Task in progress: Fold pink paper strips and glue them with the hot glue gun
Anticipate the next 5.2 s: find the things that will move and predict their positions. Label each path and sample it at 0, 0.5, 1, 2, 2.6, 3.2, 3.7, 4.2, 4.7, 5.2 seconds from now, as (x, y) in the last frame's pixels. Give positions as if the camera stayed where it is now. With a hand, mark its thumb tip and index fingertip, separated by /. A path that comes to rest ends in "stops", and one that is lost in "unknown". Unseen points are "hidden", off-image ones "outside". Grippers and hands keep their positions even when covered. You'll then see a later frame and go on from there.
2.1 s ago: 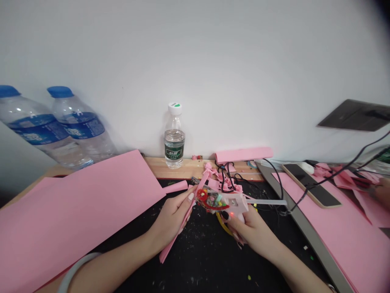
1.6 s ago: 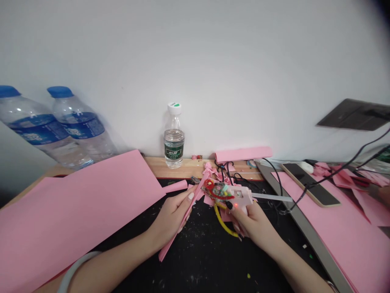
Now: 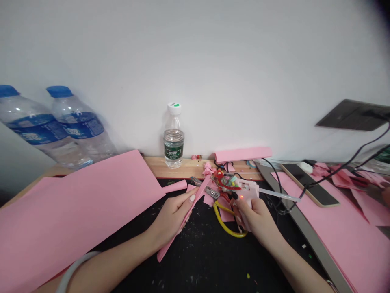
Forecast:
pink hot glue gun: (241, 190) (235, 194) (230, 199) (224, 206) (221, 210) (220, 213) (218, 215) (217, 219) (217, 222) (215, 227)
left hand: (195, 195)/(198, 187) (194, 194)/(199, 189) (194, 194)/(197, 186) (192, 192)/(191, 204) (190, 192)/(188, 205) (188, 190)/(190, 199) (186, 187)/(192, 193) (186, 186)/(191, 193) (185, 186)/(187, 197) (184, 185)/(184, 198)
right hand: (233, 195)/(240, 220) (228, 201)/(236, 221) (223, 210)/(232, 230) (219, 219)/(228, 235) (218, 223)/(225, 232) (217, 226)/(224, 234) (215, 230)/(222, 235) (215, 232)/(220, 237) (215, 236)/(216, 234) (214, 242)/(212, 238)

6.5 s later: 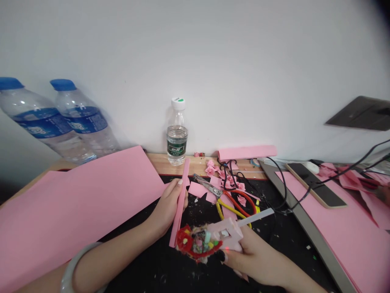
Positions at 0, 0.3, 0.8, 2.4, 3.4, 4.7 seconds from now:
folded pink paper strip: (181, 202) (181, 202) (182, 203) (181, 202) (181, 203) (185, 210)
pink hot glue gun: (217, 236) (227, 218) (218, 228) (216, 233) (216, 234) (224, 210)
left hand: (185, 181)/(182, 193) (186, 182)/(184, 194) (186, 183)/(184, 194) (186, 181)/(183, 194) (186, 181)/(183, 194) (190, 187)/(193, 195)
right hand: (218, 255)/(216, 245) (227, 234)/(221, 231) (216, 247)/(214, 238) (217, 252)/(216, 243) (218, 253)/(217, 243) (219, 222)/(225, 237)

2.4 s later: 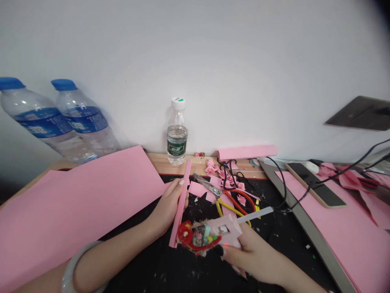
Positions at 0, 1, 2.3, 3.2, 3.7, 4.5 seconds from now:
folded pink paper strip: (182, 202) (182, 202) (185, 209) stops
pink hot glue gun: (216, 232) (216, 233) (224, 209) (231, 201) (227, 205) (229, 201)
left hand: (186, 181)/(183, 194) (186, 181)/(183, 194) (190, 187)/(193, 195) unknown
right hand: (216, 251)/(215, 242) (217, 252)/(216, 242) (219, 221)/(225, 236) (222, 210)/(229, 229) (221, 215)/(227, 235) (222, 213)/(229, 233)

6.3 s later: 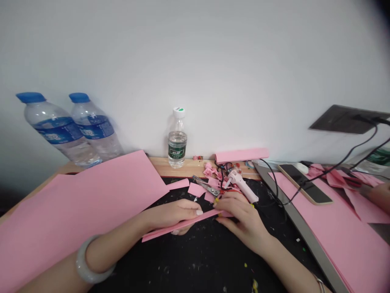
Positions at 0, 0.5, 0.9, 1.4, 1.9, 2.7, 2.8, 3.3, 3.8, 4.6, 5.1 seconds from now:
folded pink paper strip: (182, 224) (194, 211) (192, 220) (186, 234) (186, 230) (187, 228) (186, 228) (187, 228) (188, 230) stops
left hand: (205, 212)/(196, 222) (175, 188)/(189, 204) (169, 219)/(171, 225) (160, 229)/(164, 240) (161, 224)/(170, 227) (177, 250)/(189, 240) (178, 251)/(190, 240) (173, 252)/(188, 239) (162, 258)/(189, 235) (145, 256)/(169, 233) (148, 256)/(168, 232)
right hand: (220, 215)/(216, 207) (221, 210)/(224, 217) (219, 217)/(220, 223) (214, 229)/(216, 236) (214, 222)/(211, 225) (205, 234)/(193, 230) (205, 234)/(192, 229) (204, 236)/(193, 230) (206, 234)/(195, 228) (226, 241)/(212, 227) (233, 240)/(219, 225)

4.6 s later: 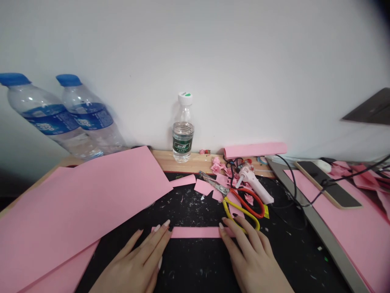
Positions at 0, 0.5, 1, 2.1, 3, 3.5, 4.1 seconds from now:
folded pink paper strip: (196, 233) (196, 232) (197, 232) (204, 198) (188, 200) (182, 192) (179, 190)
scissors with red and yellow handles: (229, 195) (229, 195) (229, 195) (229, 195) (229, 195) (230, 196) (235, 208)
left hand: (148, 258)/(174, 234) (152, 258)/(173, 234) (147, 251)/(172, 235) (163, 191)/(172, 189) (200, 207)/(200, 219) (198, 200)/(198, 198) (195, 196)/(196, 199)
right hand: (237, 247)/(220, 230) (246, 246)/(229, 228) (240, 238)/(229, 230) (237, 212)/(228, 197) (231, 215)/(224, 215) (246, 211)/(240, 202) (235, 219)/(244, 222)

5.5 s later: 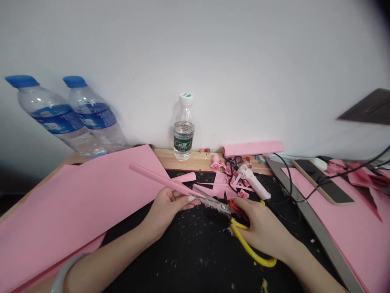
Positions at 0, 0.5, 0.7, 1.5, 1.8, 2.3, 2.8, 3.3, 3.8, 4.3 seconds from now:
left hand: (195, 195)/(195, 194) (195, 195)/(193, 195) (195, 194)/(193, 194) (197, 198)/(191, 199) (197, 199)/(194, 198) (198, 198)/(199, 200) (198, 200)/(203, 202) (198, 201)/(203, 202) (200, 203)/(204, 205) (200, 205)/(201, 207)
right hand: (236, 223)/(239, 218) (236, 223)/(240, 219) (235, 224)/(241, 219) (236, 226)/(243, 221) (233, 229)/(243, 222) (233, 230)/(243, 222) (239, 232)/(239, 222) (239, 232)/(241, 222) (230, 234)/(239, 225) (228, 234)/(240, 226)

